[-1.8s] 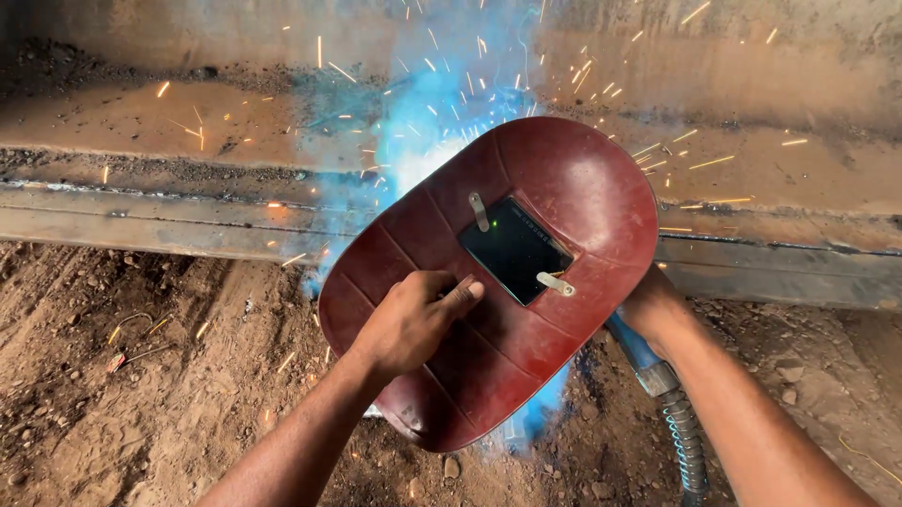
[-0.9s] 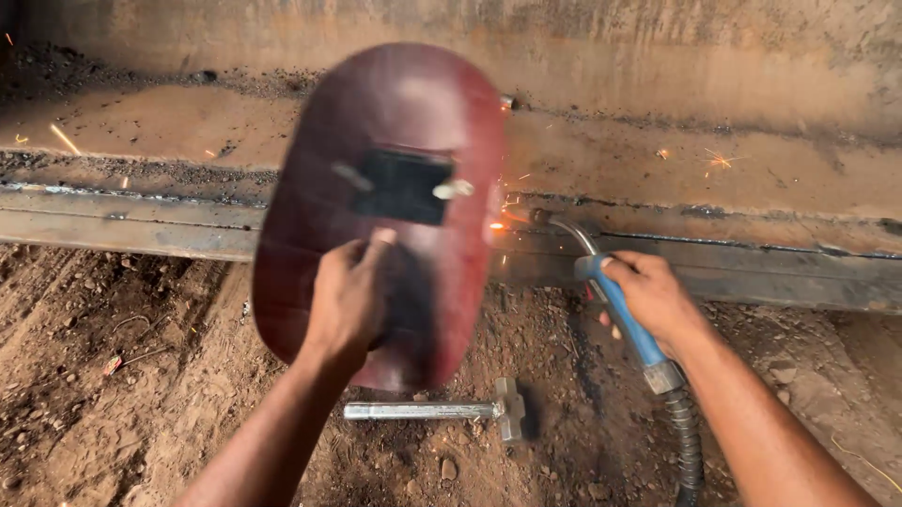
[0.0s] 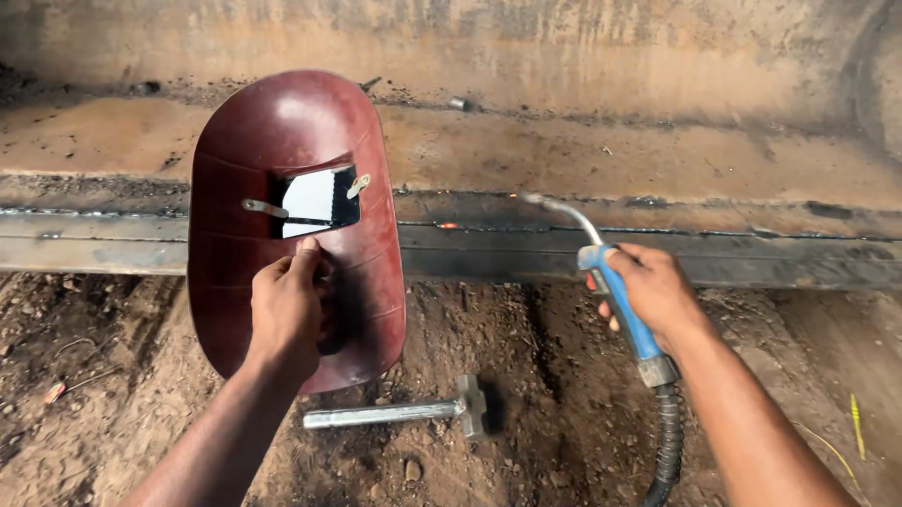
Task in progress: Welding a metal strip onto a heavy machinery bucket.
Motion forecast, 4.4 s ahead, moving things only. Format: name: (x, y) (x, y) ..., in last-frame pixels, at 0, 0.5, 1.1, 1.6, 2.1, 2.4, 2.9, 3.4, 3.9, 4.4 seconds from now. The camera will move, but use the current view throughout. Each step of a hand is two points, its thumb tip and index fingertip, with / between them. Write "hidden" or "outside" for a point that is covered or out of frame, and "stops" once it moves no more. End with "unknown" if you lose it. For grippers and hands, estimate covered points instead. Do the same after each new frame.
red handheld welding shield: (297, 232) (341, 214) (417, 245) (512, 290) (510, 289) (508, 287) (496, 275) (314, 235) (291, 226) (344, 221)
blue-handled welding torch: (613, 286) (640, 305) (622, 303) (649, 350) (649, 346) (648, 345) (638, 325) (644, 299) (633, 301) (631, 302)
left hand: (309, 241)/(323, 274) (352, 227)/(366, 255) (417, 254)/(421, 285) (494, 304)/(474, 321) (491, 302)/(474, 317) (490, 301)/(472, 320) (479, 287)/(458, 286) (324, 240)/(342, 268) (303, 231)/(321, 258) (347, 233)/(363, 264)
right hand: (606, 256)/(588, 263) (641, 277)/(620, 283) (614, 273)/(598, 285) (619, 290)/(615, 296) (616, 287)/(614, 283) (615, 288)/(610, 289) (615, 284)/(615, 294) (645, 270)/(626, 273) (630, 273)/(610, 278) (625, 273)/(609, 281)

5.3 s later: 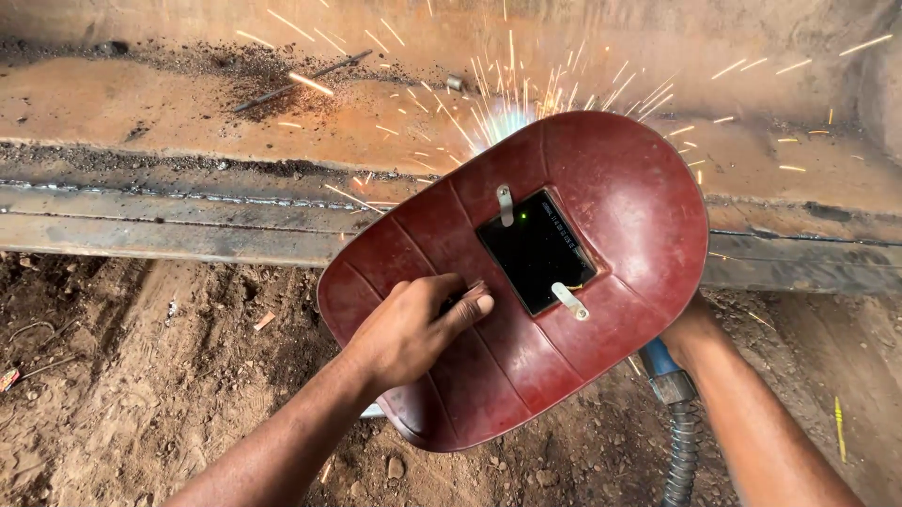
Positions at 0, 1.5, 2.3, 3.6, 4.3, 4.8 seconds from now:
red handheld welding shield: (513, 279) (519, 273) (419, 210) (17, 211) outside (102, 188)
blue-handled welding torch: (653, 351) (651, 348) (643, 293) (554, 268) (461, 259) (479, 292)
left hand: (493, 298)/(476, 296) (496, 293)/(472, 307) (408, 239)/(401, 250) (61, 232)/(98, 271) (7, 165)/(27, 207) (120, 201)/(137, 233)
right hand: (626, 279)/(621, 278) (624, 279)/(617, 282) (643, 264)/(626, 270) (547, 246)/(556, 228) (439, 250)/(445, 254) (469, 278)/(480, 270)

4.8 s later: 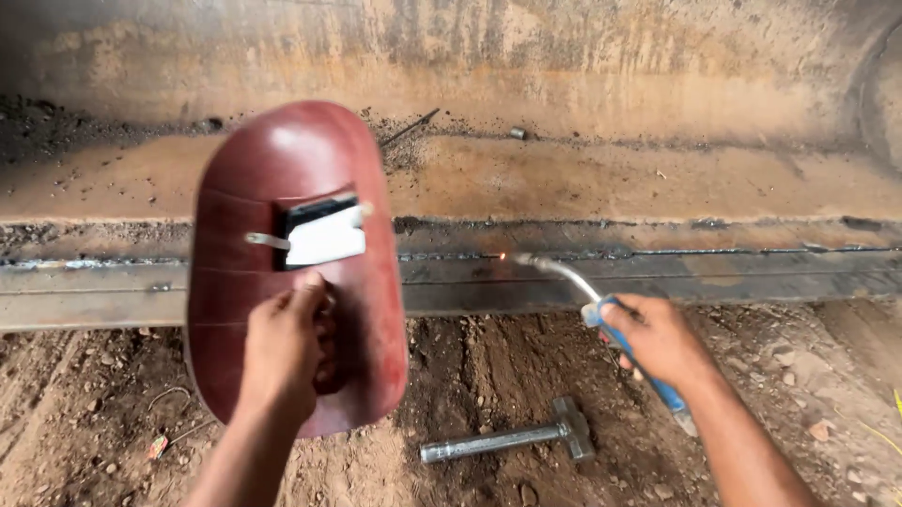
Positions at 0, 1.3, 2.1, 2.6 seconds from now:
red handheld welding shield: (296, 269) (357, 251) (358, 257) (347, 253)
blue-handled welding torch: (613, 323) (652, 330) (648, 330) (663, 344)
left hand: (312, 279)/(328, 307) (376, 263)/(384, 299) (380, 268)/(384, 301) (366, 270)/(375, 294)
right hand: (607, 312)/(602, 302) (630, 340)/(636, 336) (649, 358)/(664, 328) (679, 383)/(697, 354)

